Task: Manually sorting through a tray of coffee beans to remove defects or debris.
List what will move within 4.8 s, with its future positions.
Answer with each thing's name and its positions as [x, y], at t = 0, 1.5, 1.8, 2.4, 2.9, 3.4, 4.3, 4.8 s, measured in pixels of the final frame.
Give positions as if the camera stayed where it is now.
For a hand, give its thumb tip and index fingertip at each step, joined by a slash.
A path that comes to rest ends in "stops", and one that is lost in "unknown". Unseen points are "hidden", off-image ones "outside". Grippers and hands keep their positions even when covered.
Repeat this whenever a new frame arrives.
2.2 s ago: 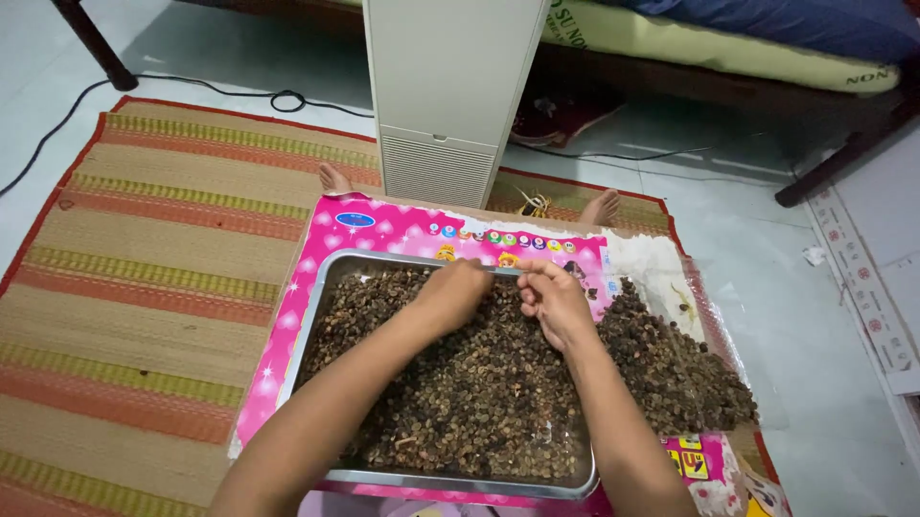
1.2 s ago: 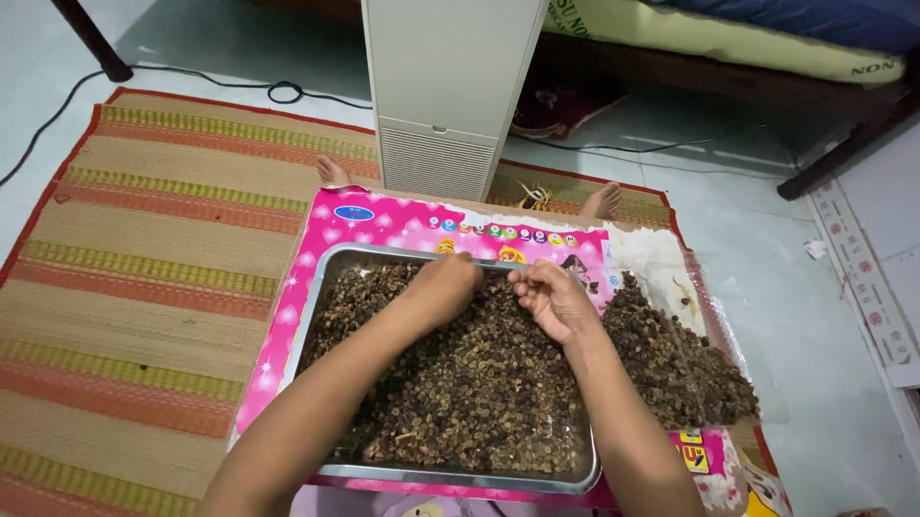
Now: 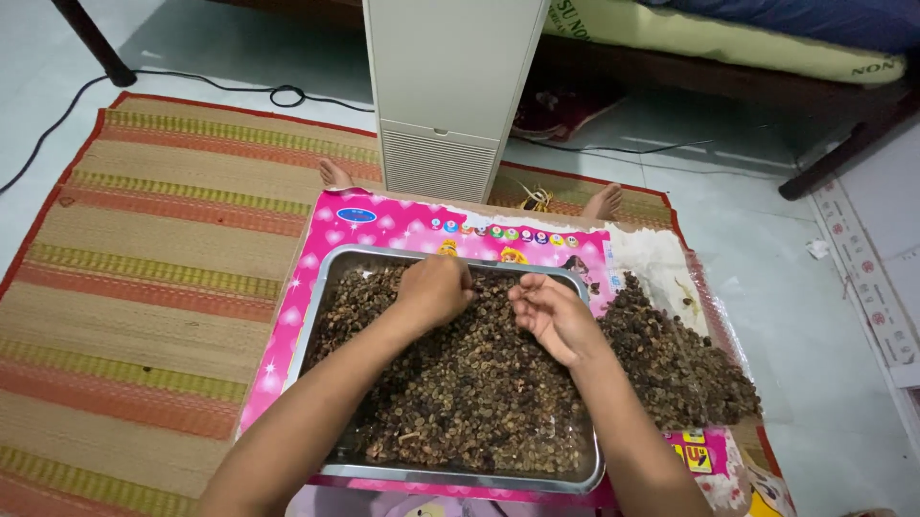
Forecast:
left hand: [469, 296]/[466, 291] [472, 281]/[468, 283] [447, 255]/[447, 260] [477, 275]/[477, 276] [481, 298]/[474, 296] [459, 279]/[460, 283] [461, 263]/[463, 276] [467, 250]/[480, 254]
right hand: [529, 291]/[521, 279] [507, 293]/[497, 287] [531, 266]/[527, 263] [498, 305]/[500, 301] [537, 269]/[531, 273] [508, 313]/[511, 310] [499, 296]/[495, 290] [517, 283]/[508, 278]

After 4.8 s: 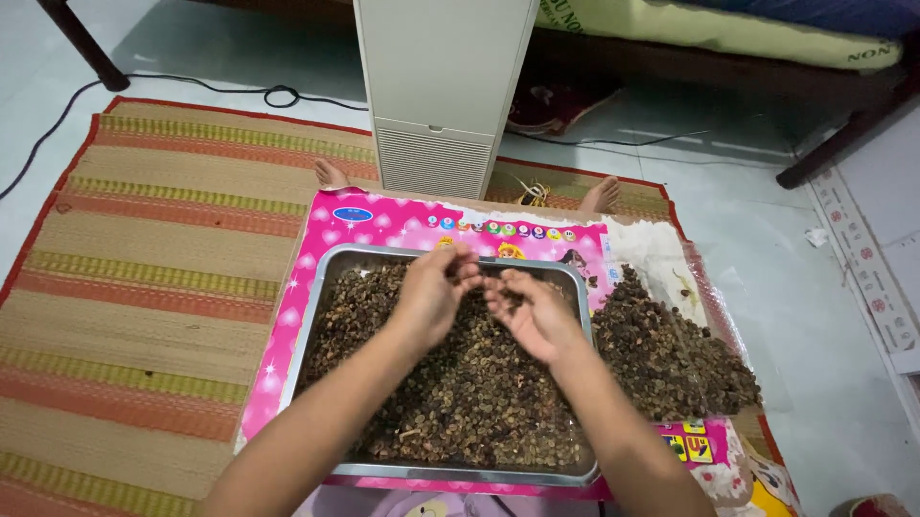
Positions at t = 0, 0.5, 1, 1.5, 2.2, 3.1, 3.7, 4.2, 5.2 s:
small handful of dark coffee beans: [512, 300] [588, 312] hidden hidden hidden hidden hidden hidden hidden
left hand: [459, 246]/[472, 250] [486, 295]/[499, 299] [425, 388]/[426, 369] [425, 422]/[429, 419] [461, 445]/[459, 436] [469, 452]/[477, 426] [480, 452]/[483, 441] [472, 417]/[470, 416] [449, 392]/[462, 401]
right hand: [510, 278]/[501, 273] [598, 289]/[592, 281] [613, 354]/[611, 338] [512, 436]/[498, 427] [504, 444]/[498, 436] [507, 429]/[505, 427] [518, 426]/[519, 431] [524, 448]/[519, 426] [512, 437]/[509, 435]

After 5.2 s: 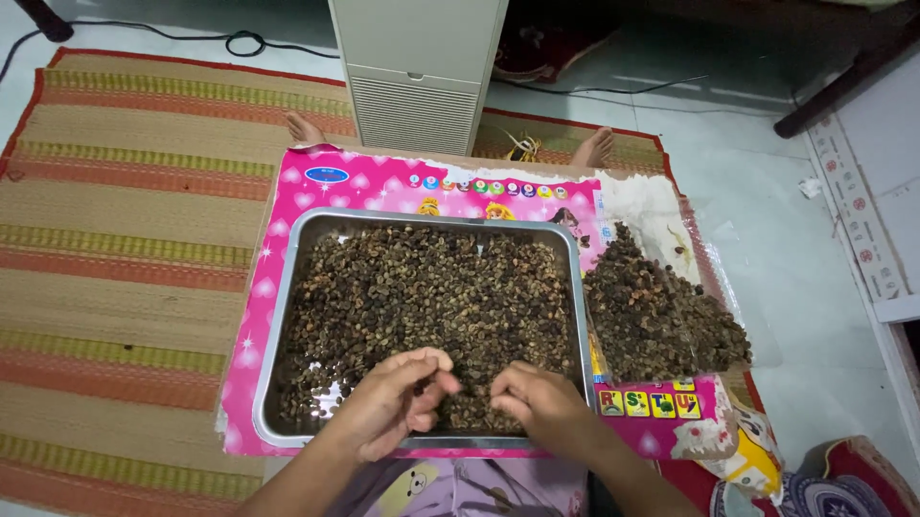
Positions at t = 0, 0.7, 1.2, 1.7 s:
left hand: [434, 360]/[448, 369] [471, 403]/[463, 404] [472, 398]/[472, 389] [472, 380]/[478, 370]
right hand: [501, 403]/[498, 400] [511, 401]/[507, 369] [502, 396]/[505, 372] [532, 379]/[531, 380]

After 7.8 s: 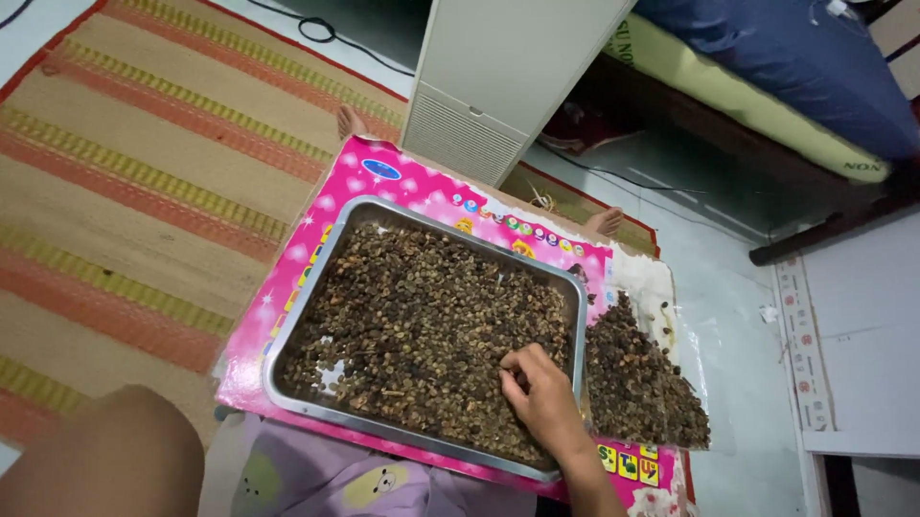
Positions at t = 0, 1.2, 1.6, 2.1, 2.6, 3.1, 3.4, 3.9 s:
small handful of dark coffee beans: hidden hidden hidden hidden hidden [547, 376] [513, 381] hidden
right hand: [506, 379]/[505, 368] [506, 360]/[500, 343] [535, 341]/[534, 339] [533, 347]/[534, 343] [537, 348]/[539, 343] [542, 352]/[536, 341] [505, 360]/[494, 360] [451, 391]/[447, 370]

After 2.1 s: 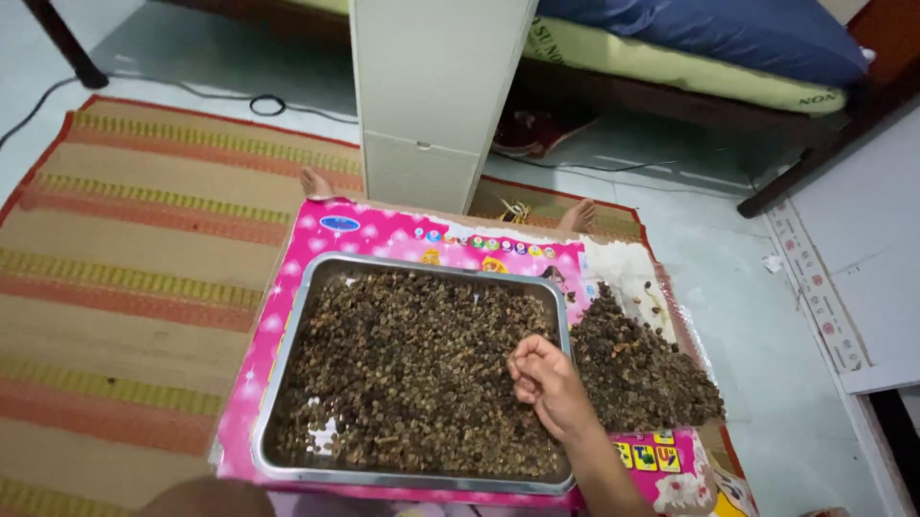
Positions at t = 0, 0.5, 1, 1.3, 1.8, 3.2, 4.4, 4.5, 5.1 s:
small handful of dark coffee beans: hidden hidden [539, 388] [504, 401] hidden hidden [506, 402] [506, 401] [500, 396]
right hand: [520, 361]/[519, 358] [524, 362]/[524, 356] [530, 365]/[522, 354] [492, 381]/[482, 383] [443, 424]/[436, 403] [436, 427]/[430, 411] [506, 384]/[496, 376] [501, 388]/[487, 381] [506, 384]/[486, 372]

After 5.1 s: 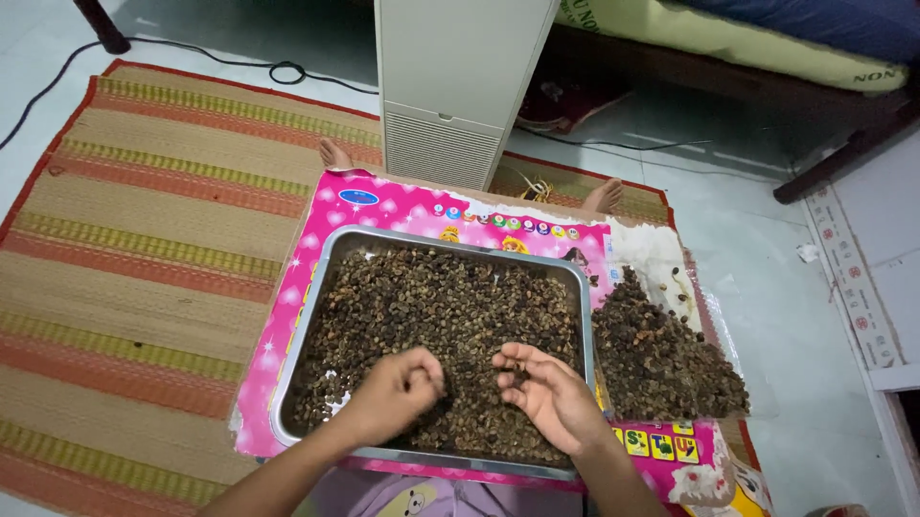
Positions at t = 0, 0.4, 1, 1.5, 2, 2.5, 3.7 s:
small handful of dark coffee beans: [520, 376] [523, 376] [527, 375] [531, 381] [536, 386] hidden hidden
left hand: [435, 386]/[437, 389] [427, 369]/[436, 336] [433, 393]/[450, 379] [450, 370]/[453, 372] [445, 346]/[432, 376] [458, 396]/[474, 380] [447, 316]/[435, 349]
right hand: [527, 365]/[506, 352] [481, 389]/[469, 375] [527, 366]/[523, 358] [490, 405]/[484, 395] [529, 377]/[515, 366] [490, 406]/[485, 394] [522, 359]/[506, 358]

